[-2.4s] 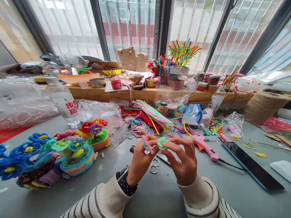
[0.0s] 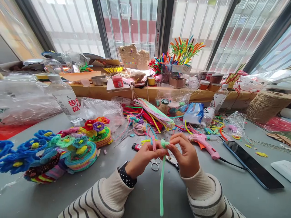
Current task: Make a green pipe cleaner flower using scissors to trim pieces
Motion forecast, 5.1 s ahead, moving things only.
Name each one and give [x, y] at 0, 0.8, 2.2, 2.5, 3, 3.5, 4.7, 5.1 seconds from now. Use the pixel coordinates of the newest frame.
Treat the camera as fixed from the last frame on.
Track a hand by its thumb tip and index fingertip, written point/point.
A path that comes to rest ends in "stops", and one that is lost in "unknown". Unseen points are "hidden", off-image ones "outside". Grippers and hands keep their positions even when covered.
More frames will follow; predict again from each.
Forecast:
left hand: [166, 151]/[164, 156] [162, 144]/[162, 147] [166, 148]/[161, 152] stops
right hand: [169, 145]/[169, 149] [162, 147]/[162, 148] [172, 145]/[167, 143] [172, 143]/[167, 140] [170, 144]/[165, 141] [170, 144]/[166, 142] stops

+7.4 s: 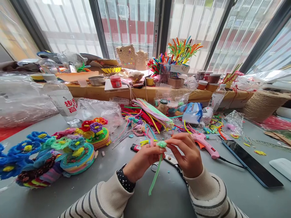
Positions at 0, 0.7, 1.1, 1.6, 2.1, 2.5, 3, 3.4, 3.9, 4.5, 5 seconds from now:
green pipe cleaner flower: [162, 145] [161, 146] [160, 145] [160, 147] [161, 143] [162, 146] [164, 142] [160, 143] [164, 155] [160, 148] [137, 145]
left hand: [164, 150]/[165, 150] [163, 151]/[162, 152] [163, 150]/[161, 153] [162, 152]/[157, 152] [164, 148]/[159, 150] [163, 148]/[163, 147] [163, 145]/[165, 141] [161, 146]/[165, 143] [165, 157]/[169, 156] [160, 148]/[162, 148] [137, 144]/[136, 144]
right hand: [171, 145]/[166, 142] [170, 145]/[166, 144] [169, 146]/[165, 144] [167, 146]/[163, 145] [170, 147]/[165, 144] [168, 146]/[168, 152] [168, 145]/[167, 146] [169, 144]/[165, 145] [166, 143]/[163, 148] [168, 141]/[164, 142] [167, 141]/[164, 142]

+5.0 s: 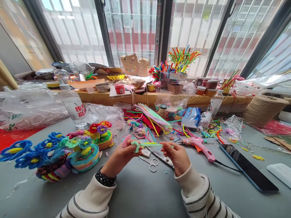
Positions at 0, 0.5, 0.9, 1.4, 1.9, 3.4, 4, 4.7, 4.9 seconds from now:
green pipe cleaner flower: [137, 146] [133, 139] [133, 140] [135, 141] stops
left hand: [137, 145]/[136, 145] [135, 140]/[134, 139] [134, 140]/[134, 138] [134, 140]/[134, 140] [136, 142]/[135, 142] [133, 143]/[134, 141] [135, 144]/[136, 142] stops
right hand: [164, 143]/[162, 144] [164, 144]/[162, 142] [165, 143]/[164, 140] [170, 140]/[168, 137] [173, 138]/[170, 141] [173, 139]/[169, 142] [174, 139]/[171, 143] stops

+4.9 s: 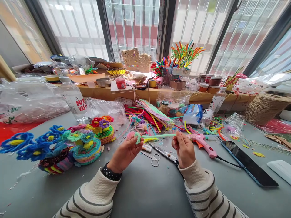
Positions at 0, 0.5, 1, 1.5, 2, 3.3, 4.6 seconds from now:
green pipe cleaner flower: [138, 137] [138, 136] [138, 137] [141, 137] [145, 134] [136, 139] [135, 133]
left hand: [138, 139]/[138, 138] [136, 138]/[138, 137] [137, 138]/[138, 137] [136, 136]/[135, 139] [133, 136]/[139, 136] [136, 136]/[133, 134] [150, 143]/[152, 145]
right hand: [177, 133]/[174, 139] [177, 133]/[173, 137] [179, 133]/[176, 139] [177, 131]/[172, 138] [171, 134]/[169, 142] [175, 145]/[176, 153] [170, 139]/[171, 146]

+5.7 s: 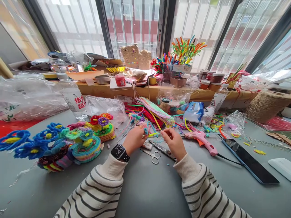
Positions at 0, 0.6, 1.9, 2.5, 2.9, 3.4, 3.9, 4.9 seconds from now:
short yellow pipe cleaner piece: [155, 134] [160, 136] [161, 135] [160, 134] [157, 136] [161, 139] [158, 136] [153, 133]
left hand: [147, 135]/[148, 136] [156, 139]/[154, 140] [146, 136]/[146, 137] [153, 133]/[151, 136] [154, 137]/[154, 140] [152, 136]/[155, 137] [151, 136]/[155, 139] [148, 126]/[147, 129]
right hand: [162, 133]/[162, 134] [165, 133]/[165, 135] [167, 137]/[165, 137] [165, 134]/[163, 136] [162, 136]/[161, 138] [158, 139]/[159, 136] [159, 138]/[160, 139] [160, 138]/[161, 142]

